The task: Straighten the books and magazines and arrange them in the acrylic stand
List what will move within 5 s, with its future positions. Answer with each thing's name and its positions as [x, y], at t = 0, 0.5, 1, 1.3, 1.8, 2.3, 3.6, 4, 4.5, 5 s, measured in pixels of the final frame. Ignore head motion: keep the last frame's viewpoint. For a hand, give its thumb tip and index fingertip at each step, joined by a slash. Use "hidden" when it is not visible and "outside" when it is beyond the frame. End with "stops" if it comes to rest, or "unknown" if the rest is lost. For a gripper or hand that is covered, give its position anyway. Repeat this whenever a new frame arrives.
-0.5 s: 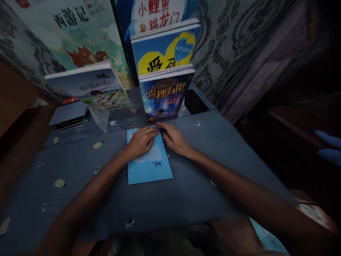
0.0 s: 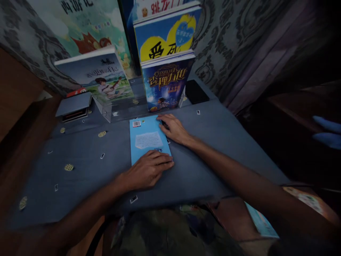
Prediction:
light blue book with girl in straw hat on cover: [150, 142] [149, 140] [150, 141] [149, 140] [150, 141] [151, 146] [147, 132] [148, 139] stops
left hand: [164, 169]/[177, 167] [128, 125]/[137, 119] [131, 126]/[139, 122] [132, 127]/[139, 122] [132, 127]/[138, 122] [135, 133]/[139, 126] [133, 151]/[133, 139] [132, 151]/[132, 140] [134, 133]/[135, 124] [137, 133]/[137, 124]
right hand: [160, 125]/[154, 120] [138, 134]/[132, 130] [132, 174]/[121, 163] [145, 171]/[136, 147] [151, 130]/[150, 115] [157, 149]/[152, 131] [163, 136]/[158, 133] [154, 136]/[164, 139] [137, 135]/[129, 124] [156, 121]/[151, 115]

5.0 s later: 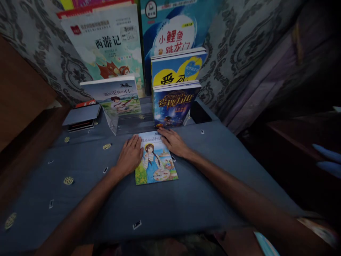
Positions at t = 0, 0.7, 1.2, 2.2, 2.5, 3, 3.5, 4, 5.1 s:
light blue book with girl in straw hat on cover: [154, 156] [153, 153] [154, 156] [149, 157] [131, 158] [132, 155] [133, 155] [131, 156] [143, 153]
left hand: [142, 148]/[142, 139] [176, 187]/[188, 178] [149, 138]/[155, 137] [150, 138]/[151, 141] [160, 152]/[156, 145] [155, 155]/[153, 149] [153, 152]/[151, 154] [155, 156]/[152, 154] [136, 145]/[130, 143]
right hand: [162, 138]/[156, 130] [161, 137]/[156, 131] [160, 139]/[155, 133] [160, 169]/[153, 160] [143, 202]/[134, 192] [149, 178]/[144, 182] [156, 166]/[155, 173] [160, 156]/[154, 155] [154, 139]/[149, 133]

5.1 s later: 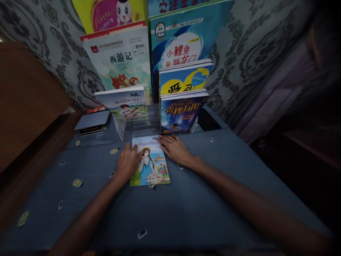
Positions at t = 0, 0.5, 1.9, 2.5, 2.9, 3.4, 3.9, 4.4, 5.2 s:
left hand: [142, 151]/[137, 149] [143, 152]/[138, 148] [161, 183]/[162, 173] [144, 158]/[144, 147] [138, 150]/[139, 141] [135, 147]/[139, 140] [138, 149]/[139, 141] [162, 165]/[165, 152] [143, 160]/[142, 146]
right hand: [160, 145]/[155, 139] [162, 160]/[156, 152] [171, 183]/[163, 182] [164, 172]/[157, 163] [144, 153]/[137, 144] [148, 148]/[145, 141] [159, 147]/[157, 138] [161, 142]/[156, 139] [162, 157]/[156, 152]

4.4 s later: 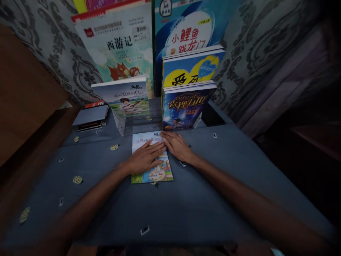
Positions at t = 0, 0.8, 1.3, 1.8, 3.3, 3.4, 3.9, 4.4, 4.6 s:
left hand: [164, 162]/[168, 149] [145, 157]/[143, 142] [143, 159]/[143, 144] [131, 198]/[138, 179] [174, 191]/[176, 166] [174, 201]/[178, 173] [143, 190]/[145, 166] [138, 149]/[139, 139] [138, 155]/[139, 144]
right hand: [164, 139]/[158, 135] [164, 153]/[158, 149] [173, 182]/[162, 174] [173, 181]/[163, 173] [178, 179]/[167, 175] [181, 176]/[171, 174] [176, 178]/[167, 174] [161, 164]/[157, 152] [163, 172]/[158, 158]

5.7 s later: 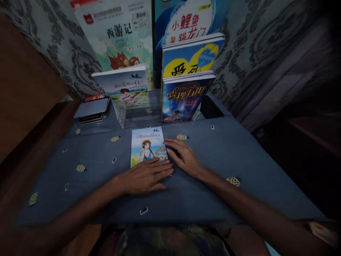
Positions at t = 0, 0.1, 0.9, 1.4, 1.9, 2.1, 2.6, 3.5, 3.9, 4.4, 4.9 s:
light blue book with girl in straw hat on cover: [149, 151] [150, 150] [150, 153] [150, 151] [141, 144] [139, 142] [114, 78] [126, 88] [127, 86] stops
left hand: [168, 187]/[178, 172] [161, 170]/[169, 158] [136, 159]/[133, 144] [140, 145]/[143, 141] [124, 149]/[130, 142] [121, 148]/[127, 140] [95, 84]/[94, 75] [109, 89]/[111, 87] [110, 88]/[112, 86] stops
right hand: [169, 150]/[161, 144] [166, 152]/[159, 144] [163, 161]/[157, 149] [164, 155]/[163, 137] [161, 150]/[156, 145] [160, 148]/[156, 146] [140, 77]/[132, 73] [146, 91]/[144, 74] [147, 90]/[144, 80] [145, 89]/[144, 73] [145, 89]/[143, 73]

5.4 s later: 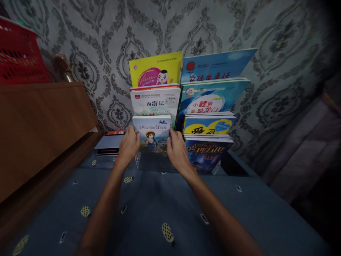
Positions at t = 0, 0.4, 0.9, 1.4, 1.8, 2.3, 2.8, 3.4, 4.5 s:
plain grey-blue notebook: [109, 142] [109, 142] [111, 142] [111, 141] [108, 148] [106, 162] [119, 196] [158, 210] [162, 210]
left hand: [138, 133]/[138, 132] [137, 134]/[136, 128] [117, 147]/[115, 144] [118, 147]/[120, 144] [113, 155]/[116, 152] [112, 171]/[114, 170] [134, 207]/[137, 200] [179, 241]/[179, 223] [157, 199]/[164, 192]
right hand: [169, 137]/[166, 125] [169, 136]/[165, 123] [173, 133]/[170, 118] [178, 130]/[175, 114] [178, 134]/[170, 121] [135, 194]/[133, 195] [159, 206]/[150, 197] [177, 208]/[169, 197] [176, 209]/[169, 195]

